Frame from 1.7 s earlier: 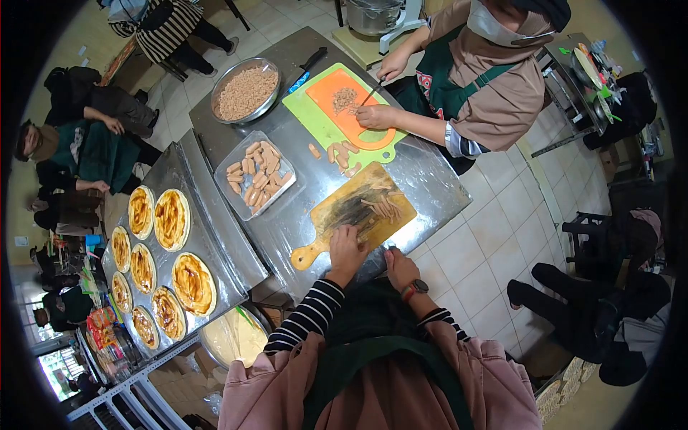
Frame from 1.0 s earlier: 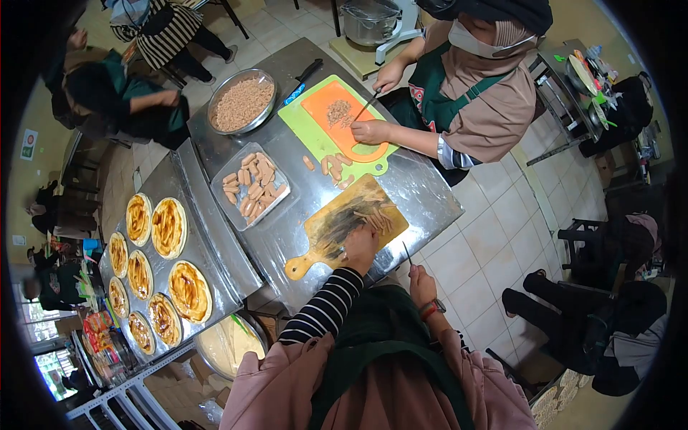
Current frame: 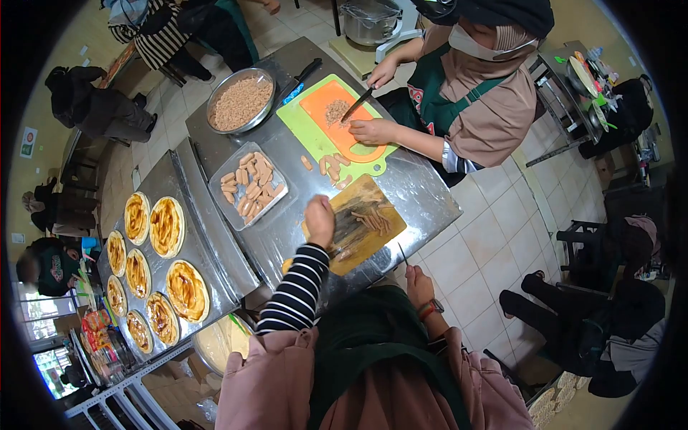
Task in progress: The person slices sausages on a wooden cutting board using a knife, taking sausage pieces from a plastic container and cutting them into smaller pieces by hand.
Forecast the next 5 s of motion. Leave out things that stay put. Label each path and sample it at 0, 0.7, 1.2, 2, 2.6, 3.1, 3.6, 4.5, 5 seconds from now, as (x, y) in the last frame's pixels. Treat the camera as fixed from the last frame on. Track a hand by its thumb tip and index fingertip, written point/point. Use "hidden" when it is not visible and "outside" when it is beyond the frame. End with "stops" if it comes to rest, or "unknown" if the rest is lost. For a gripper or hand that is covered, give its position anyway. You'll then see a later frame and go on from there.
small knife with red handle: (404, 257) (364, 254) (371, 259) (368, 254) (369, 257) (367, 257) (368, 257) (373, 263) (367, 257)
left hand: (326, 200)/(327, 200) (353, 242)/(349, 245) (361, 245)/(359, 252) stops
right hand: (409, 267)/(410, 273) (366, 260)/(369, 268) (377, 266)/(382, 268) (373, 259)/(377, 262) (374, 264)/(380, 267) (372, 264)/(376, 266) (373, 263)/(378, 268) (379, 268)/(384, 269) (374, 264)/(377, 267)

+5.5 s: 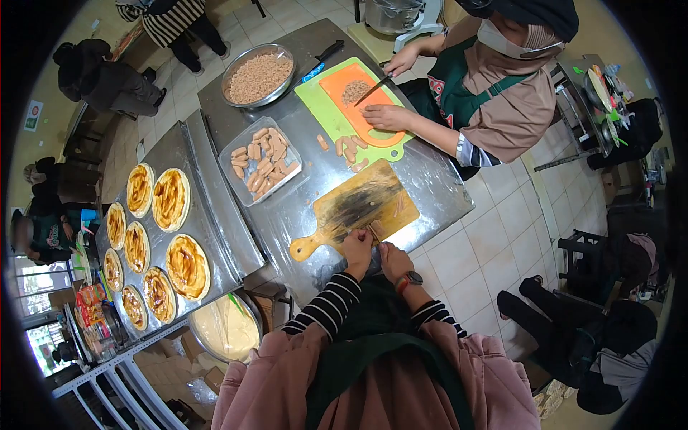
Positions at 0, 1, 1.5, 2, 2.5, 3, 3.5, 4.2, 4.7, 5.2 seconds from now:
small knife with red handle: (376, 239) (381, 249) (403, 252) (395, 241) (394, 232) (385, 237) stops
pink sausage piece: (372, 230) (373, 231) (374, 228) (381, 227) (385, 221) (377, 228) stops
left hand: (369, 232)/(367, 235) (370, 232)/(367, 236) (379, 229)/(368, 221) (363, 233)/(357, 223) (382, 224)/(380, 219) (375, 230)/(370, 226) stops
right hand: (383, 243)/(386, 248) (387, 258)/(393, 262) (409, 263)/(411, 270) (400, 252)/(402, 257) (400, 241)/(397, 253) (389, 246)/(394, 252) (389, 244)/(394, 251) (394, 247)/(399, 253) (388, 242)/(393, 249) (393, 244)/(401, 249)

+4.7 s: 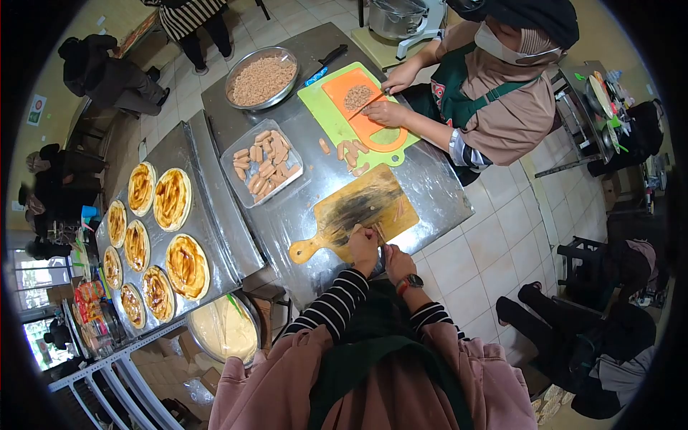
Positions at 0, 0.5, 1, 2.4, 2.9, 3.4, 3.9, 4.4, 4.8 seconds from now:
pink sausage piece: (377, 232) (378, 231) (378, 231) (385, 216) stops
left hand: (374, 231)/(372, 233) (375, 232)/(372, 234) (373, 232)/(371, 234) (352, 225)/(348, 219) (367, 231)/(366, 238) stops

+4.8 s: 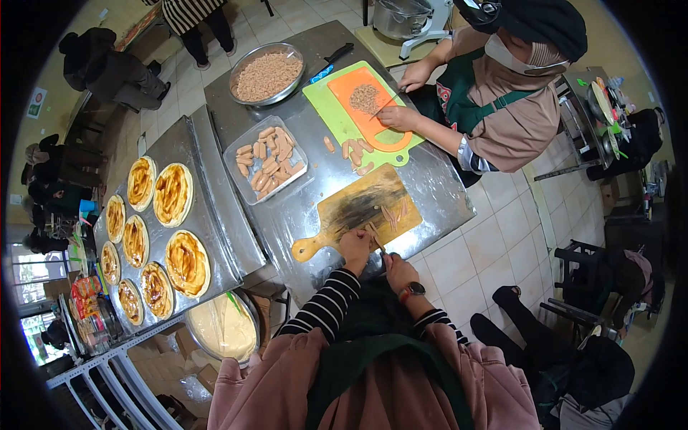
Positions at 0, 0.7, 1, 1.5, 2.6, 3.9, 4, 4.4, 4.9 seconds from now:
small knife with red handle: (380, 244) (396, 220) (394, 230) (401, 236) (379, 247) (375, 241) (374, 240) (380, 251) (382, 255)
pink sausage half: (370, 229) (389, 209) (390, 209) (392, 209) (392, 209) hidden hidden hidden hidden
pink sausage piece: hidden hidden hidden (243, 153) (373, 242) (367, 237) stops
left hand: (368, 233)/(367, 237) (390, 209)/(380, 205) (382, 203)/(373, 201) (245, 159)/(239, 153) (370, 239)/(364, 234) stops
right hand: (387, 255)/(393, 260) (400, 228)/(413, 229) (399, 242)/(414, 241) (404, 249)/(417, 252) (383, 253)/(386, 253) (379, 248)/(381, 254) (378, 248)/(381, 253) (385, 260)/(391, 265) (388, 265)/(392, 267)

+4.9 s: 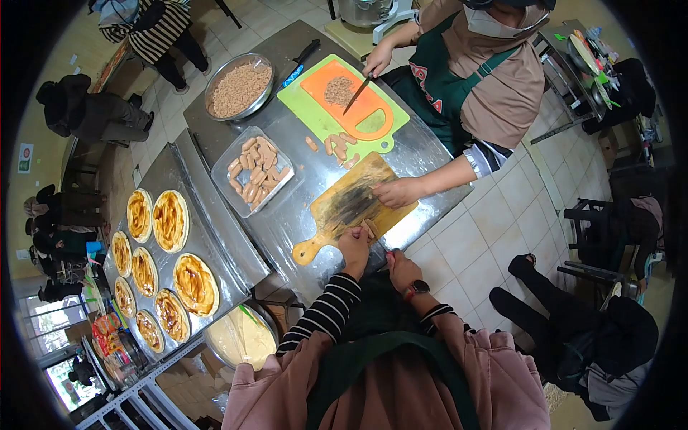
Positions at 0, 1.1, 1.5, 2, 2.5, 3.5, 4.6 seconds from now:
right hand: (390, 255)/(396, 256) (378, 239)/(383, 245) (388, 252)/(397, 254) (386, 248)/(393, 253) (385, 247)/(389, 252) (380, 243)/(385, 249) (392, 257)/(400, 265)

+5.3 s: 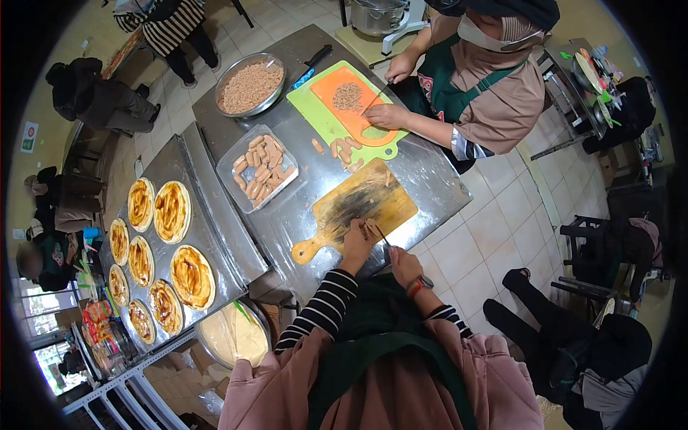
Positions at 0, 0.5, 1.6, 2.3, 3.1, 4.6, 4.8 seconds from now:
flat sausage slice: (362, 229) (345, 222) stops
left hand: (378, 234)/(363, 223) (345, 227)/(337, 221) (370, 236)/(372, 229) (370, 229)/(367, 230) stops
right hand: (393, 247)/(396, 255) (386, 245)/(389, 253) (393, 240)/(394, 248) (387, 245)/(393, 252) (385, 246)/(389, 252) (382, 245)/(386, 252) (379, 243)/(384, 250)

